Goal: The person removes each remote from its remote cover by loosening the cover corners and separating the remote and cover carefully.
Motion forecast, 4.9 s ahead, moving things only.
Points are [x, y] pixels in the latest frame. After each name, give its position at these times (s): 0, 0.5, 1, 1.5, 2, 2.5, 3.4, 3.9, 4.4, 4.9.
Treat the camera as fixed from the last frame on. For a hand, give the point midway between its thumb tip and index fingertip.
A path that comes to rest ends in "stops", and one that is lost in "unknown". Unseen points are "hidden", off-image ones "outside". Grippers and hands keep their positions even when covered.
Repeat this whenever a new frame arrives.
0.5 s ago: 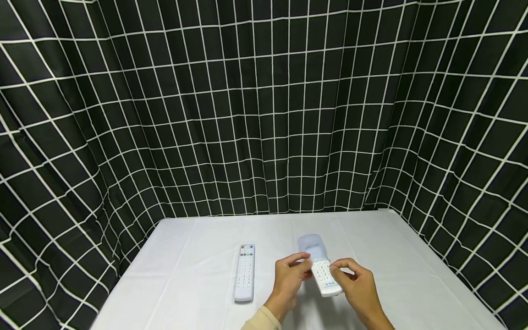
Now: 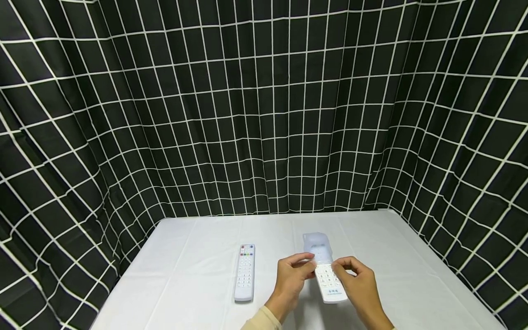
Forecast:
white remote control: [325, 270] [323, 268] [322, 268] [323, 272] [320, 274] [320, 280] [319, 286] [321, 287] [320, 292] [321, 292]
translucent silicone remote cover: [318, 247] [316, 246] [316, 246] [316, 249] [313, 249] [311, 250] stops
left hand: [321, 261] [320, 260] [311, 252] [313, 254] [308, 251] [304, 248] [299, 247] [301, 248] stops
right hand: [338, 264] [337, 262] [337, 266] [335, 267] [334, 274] [332, 278] [333, 285] [334, 284] [331, 274] [332, 276]

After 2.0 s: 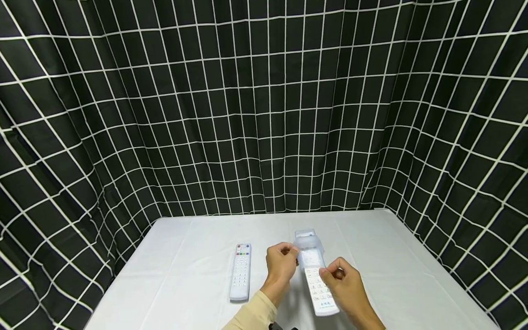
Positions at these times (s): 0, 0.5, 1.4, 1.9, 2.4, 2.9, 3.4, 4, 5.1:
white remote control: [315, 273] [315, 279] [314, 285] [316, 287] [315, 291] [316, 292] [315, 293] stops
left hand: [303, 251] [299, 248] [295, 246] [297, 248] [301, 249] [299, 248] [296, 247] [297, 244] [296, 241]
right hand: [329, 274] [327, 278] [327, 284] [329, 283] [326, 274] [327, 275] [326, 281] [328, 284] [330, 287]

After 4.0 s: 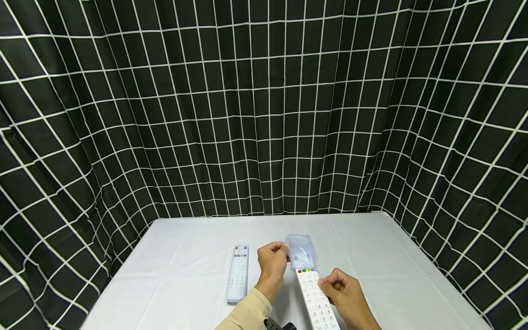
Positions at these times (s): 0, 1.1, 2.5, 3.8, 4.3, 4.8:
white remote control: [314, 295] [315, 297] [329, 291] [338, 284] [338, 290] [338, 294]
translucent silicone remote cover: [301, 251] [300, 248] [288, 251] [288, 252] stops
left hand: [295, 246] [294, 243] [283, 247] stops
right hand: [326, 285] [328, 288] [340, 279] [348, 273] [348, 280] [349, 284]

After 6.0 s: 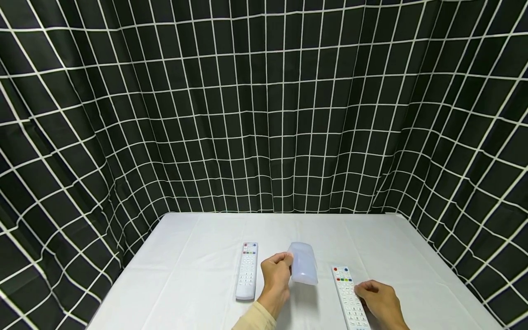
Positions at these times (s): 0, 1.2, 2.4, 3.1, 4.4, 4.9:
translucent silicone remote cover: [303, 263] [305, 286] [291, 292] stops
left hand: [299, 255] [302, 277] [291, 281] [275, 268] [249, 267] [244, 270]
right hand: [362, 290] [367, 289] [365, 285] [348, 270] [301, 260] [287, 267]

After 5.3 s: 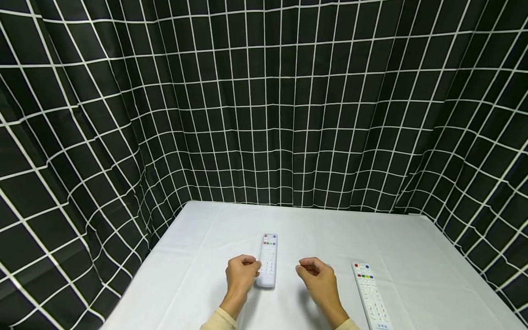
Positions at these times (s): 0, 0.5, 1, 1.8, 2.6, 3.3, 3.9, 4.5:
left hand: [264, 264] [263, 267] [260, 270] [263, 279] [262, 280] [266, 269] [264, 263] [266, 259]
right hand: [303, 265] [295, 273] [288, 277] [282, 283] [278, 282] [277, 271] [275, 264] [276, 261]

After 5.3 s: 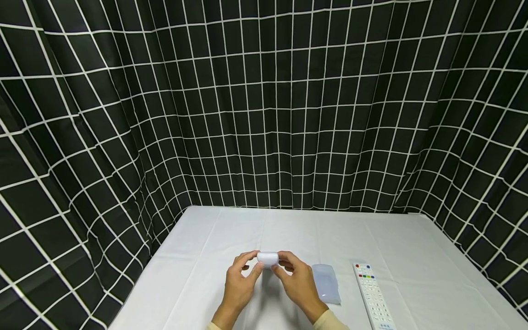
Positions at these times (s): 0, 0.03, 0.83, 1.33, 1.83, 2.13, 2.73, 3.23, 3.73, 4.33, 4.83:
white remote in translucent cover: [267, 259] [268, 260] [268, 264] [268, 266] [272, 279] [271, 280] [271, 280] [271, 287] [270, 291] [270, 294] [270, 295]
left hand: [268, 258] [268, 258] [269, 260] [268, 260] [270, 265] [271, 266] [269, 269] [270, 277] [270, 283] [270, 289] [269, 289]
right hand: [278, 261] [278, 261] [278, 257] [278, 255] [281, 256] [282, 259] [281, 268] [282, 276] [282, 281] [283, 285] [283, 286]

